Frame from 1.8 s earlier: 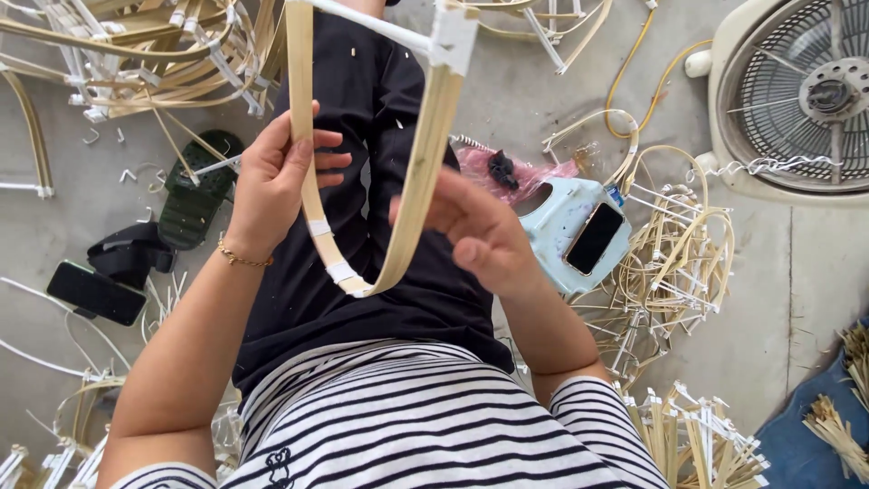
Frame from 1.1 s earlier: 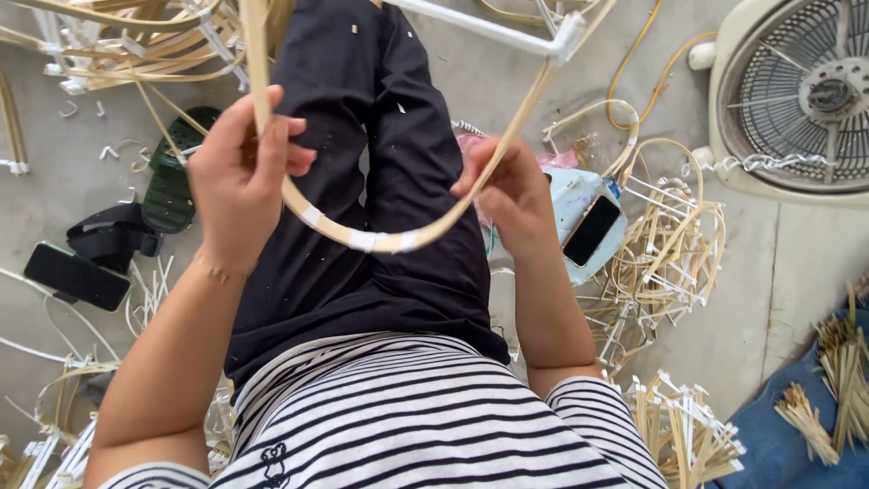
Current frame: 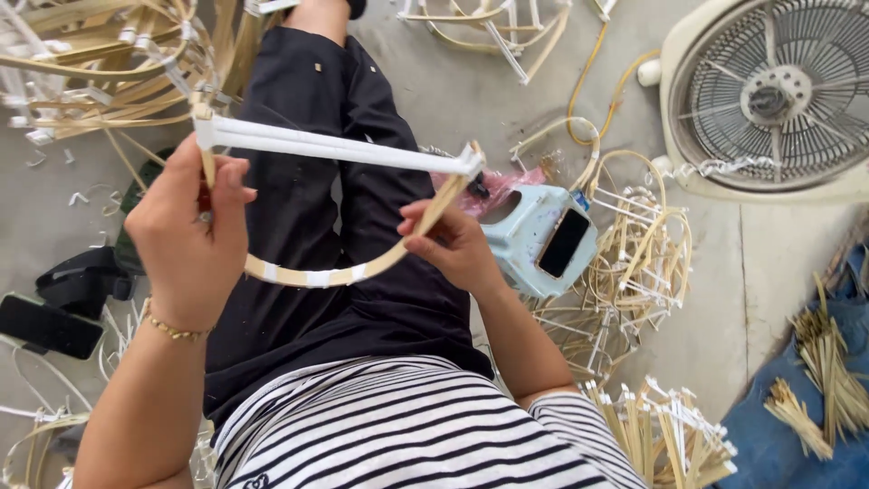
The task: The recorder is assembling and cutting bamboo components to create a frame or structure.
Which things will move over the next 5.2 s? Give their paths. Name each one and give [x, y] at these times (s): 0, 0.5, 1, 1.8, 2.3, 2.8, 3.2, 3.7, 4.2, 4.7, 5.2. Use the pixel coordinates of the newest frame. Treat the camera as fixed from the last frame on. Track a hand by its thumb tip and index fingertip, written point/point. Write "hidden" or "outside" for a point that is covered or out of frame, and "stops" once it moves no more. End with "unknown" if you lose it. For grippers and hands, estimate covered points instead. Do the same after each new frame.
U-shaped bamboo frame with white crossbar: [333, 197] [341, 204] [402, 144] [252, 102] [391, 154] [366, 154] outside hidden hidden hidden hidden
U-shaped bamboo frame with white crossbar: hidden hidden hidden hidden hidden hidden hidden hidden hidden outside [483, 47]
small dark cloth: [477, 185] [477, 185] [477, 185] [474, 172] [442, 158] [389, 135] [466, 184] [462, 211] stops
left hand: [233, 162]/[220, 136] [233, 151]/[247, 155] [326, 198]/[316, 173] [322, 184]/[327, 160] [351, 212]/[360, 185] [342, 228]/[357, 206] [58, 91]/outside [188, 110]/[178, 60] [227, 45]/[216, 7] [292, 162]/[268, 122] [296, 165]/[274, 126]
right hand: [411, 242]/[409, 211] [415, 270]/[417, 236] [431, 221]/[433, 215] [470, 176]/[482, 167] [384, 108]/[402, 73] [370, 129]/[385, 98] [456, 195]/[469, 181] [445, 137]/[457, 125] [451, 43]/[450, 6] outside [509, 70]/[484, 89]

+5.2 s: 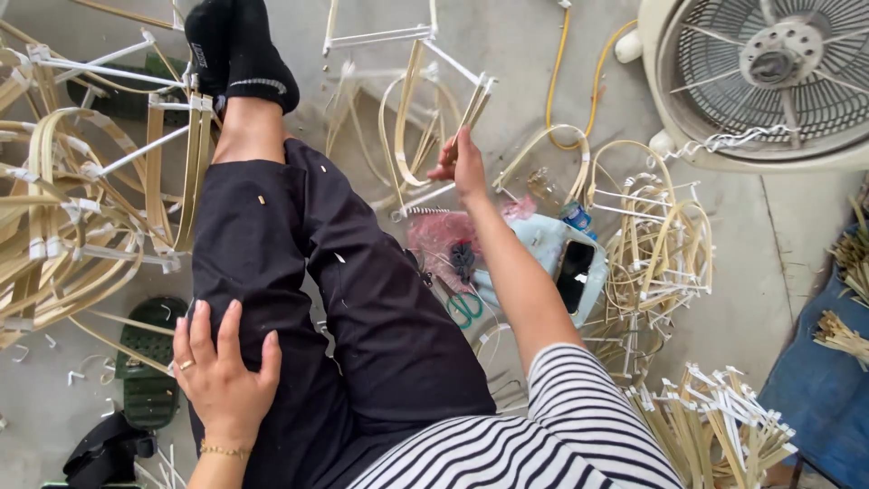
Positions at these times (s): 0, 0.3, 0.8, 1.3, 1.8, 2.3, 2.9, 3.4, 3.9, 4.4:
U-shaped bamboo frame with white crossbar: [434, 109] [436, 178] [417, 313] [307, 473] [322, 442] [412, 441] [360, 439] [292, 465] outside outside
left hand: [270, 335]/[234, 305] [259, 338]/[220, 312] [258, 358]/[221, 331] [237, 436]/[235, 394] outside/[243, 447] outside outside outside/[141, 478] outside/[124, 464] [151, 477]/outside
right hand: [469, 128]/[447, 149] [467, 185]/[458, 210] [489, 340]/[496, 347] outside [428, 485]/[427, 433] [445, 374]/[423, 348] [460, 350]/[422, 311] [408, 415]/[384, 381] outside/[373, 479] outside

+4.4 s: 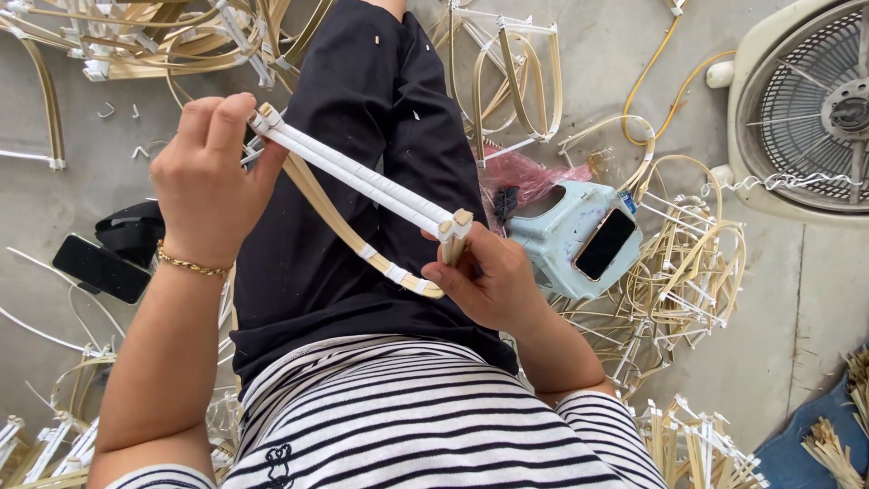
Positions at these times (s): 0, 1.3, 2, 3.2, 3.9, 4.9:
U-shaped bamboo frame with white crossbar: [367, 204] [358, 202] [409, 180] [308, 90] hidden hidden
U-shaped bamboo frame with white crossbar: [505, 79] [505, 79] [505, 79] [505, 79] [505, 79] [426, 111]
left hand: [280, 132]/[237, 102] [287, 140]/[265, 103] [330, 230]/[345, 193] [233, 157]/[234, 117] [346, 171]/[319, 118] [342, 179]/[346, 105]
right hand: [425, 268]/[433, 237] [414, 259]/[419, 230] [519, 178]/[502, 151] [456, 184]/[453, 155] [494, 135]/[497, 124] [544, 153]/[516, 173]

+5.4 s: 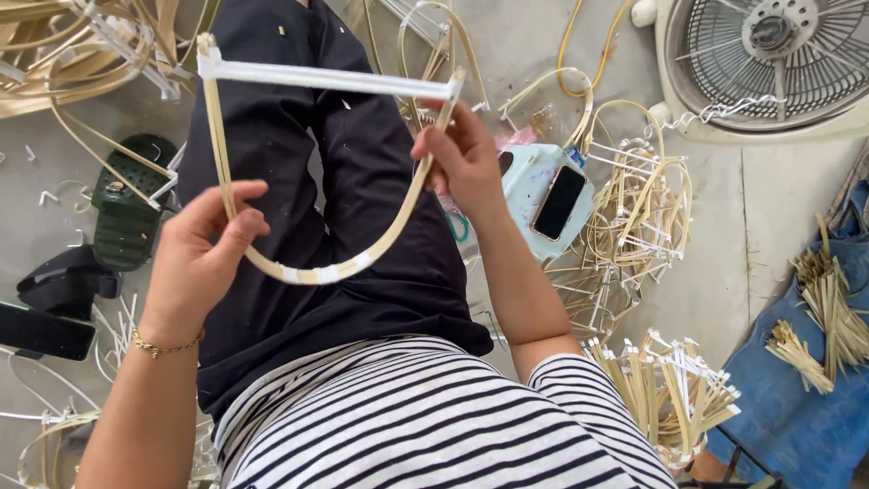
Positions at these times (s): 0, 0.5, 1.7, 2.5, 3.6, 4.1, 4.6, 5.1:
U-shaped bamboo frame with white crossbar: [326, 163] [315, 222] [297, 226] [240, 242] [262, 354] [307, 384] [308, 379] [282, 359]
red-handled pruning shears: hidden hidden hidden [419, 183] [411, 214] [415, 249] [396, 257] [401, 225]
left hand: [255, 214]/[258, 185] [217, 202]/[216, 155] [189, 169]/[197, 135] [239, 182]/[252, 178] [307, 222]/[326, 198] [328, 238]/[347, 232] [334, 243]/[344, 251] [314, 219]/[330, 218]
right hand: [433, 128]/[427, 100] [411, 180]/[398, 140] [389, 264]/[382, 212] [429, 219]/[447, 211] [430, 263]/[436, 192] [445, 306]/[408, 252] [427, 305]/[387, 241] [410, 266]/[406, 245]

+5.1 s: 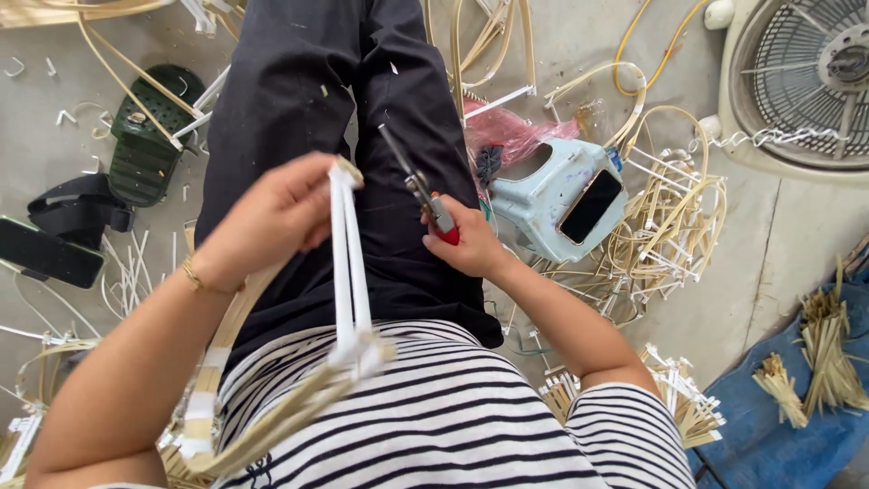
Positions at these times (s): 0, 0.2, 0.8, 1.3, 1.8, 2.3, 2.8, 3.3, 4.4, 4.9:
U-shaped bamboo frame with white crossbar: [285, 326] [313, 186] [304, 141] [402, 164] [390, 158] [374, 157] outside hidden hidden hidden
U-shaped bamboo frame with white crossbar: [492, 57] [492, 57] [492, 57] [492, 57] [492, 57] [492, 57] [492, 57] [492, 57] [392, 98] [333, 116]
red-handled pruning shears: [426, 200] [460, 187] [484, 191] hidden hidden hidden hidden hidden hidden hidden
left hand: [339, 182]/[356, 184] [237, 84]/[237, 57] [279, 272]/[283, 251] [400, 152]/[401, 141] [355, 108]/[378, 64] [342, 110]/[336, 92] outside [323, 125]/[300, 70] [247, 68]/[258, 47] [242, 104]/[265, 85]
right hand: [427, 243]/[427, 220] [452, 248]/[436, 194] [475, 205]/[477, 203] [502, 145]/[497, 112] [480, 127]/[471, 77] [448, 132]/[435, 98] [507, 106]/[504, 76] [453, 98]/[459, 88] [561, 186]/[613, 133] [427, 276]/[442, 224]

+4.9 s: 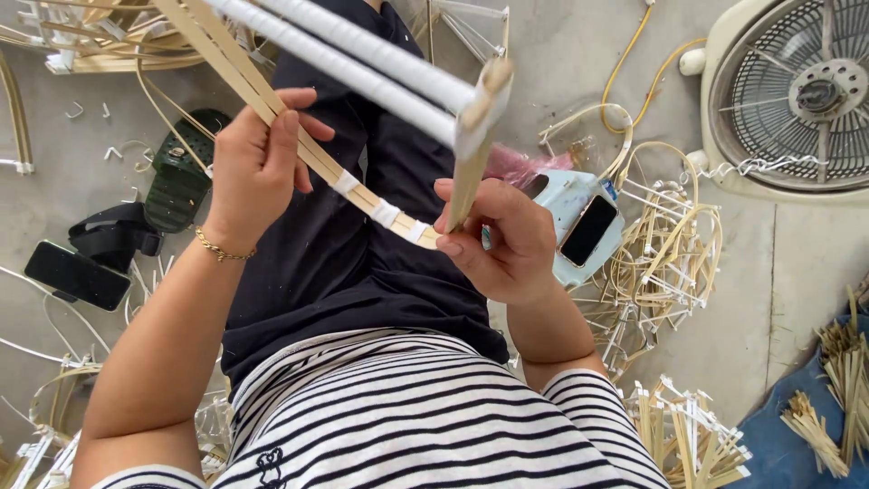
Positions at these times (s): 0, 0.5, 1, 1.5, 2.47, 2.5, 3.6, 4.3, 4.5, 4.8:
U-shaped bamboo frame with white crossbar: [360, 122] [465, 139] [387, 173] [387, 170] hidden hidden hidden hidden hidden hidden
U-shaped bamboo frame with white crossbar: [471, 46] [471, 46] [471, 46] [471, 46] [465, 49] [466, 47] [409, 163] [392, 181] [389, 174] [428, 157]
left hand: [290, 112]/[307, 98] [366, 227]/[361, 165] [304, 184]/[301, 139] [291, 128]/[302, 133] [341, 185]/[347, 155] [339, 184]/[346, 155] [372, 142]/[379, 106] [355, 160]/[358, 131] [352, 152]/[358, 130] [399, 256]/[365, 255]
right hand: [443, 236]/[453, 188] [518, 143]/[499, 107] [508, 156]/[480, 126] [475, 200]/[479, 164] [440, 130]/[441, 125] [437, 131]/[440, 126] [498, 171]/[488, 137] [460, 172]/[448, 148] [463, 165]/[449, 141] [530, 133]/[468, 127]

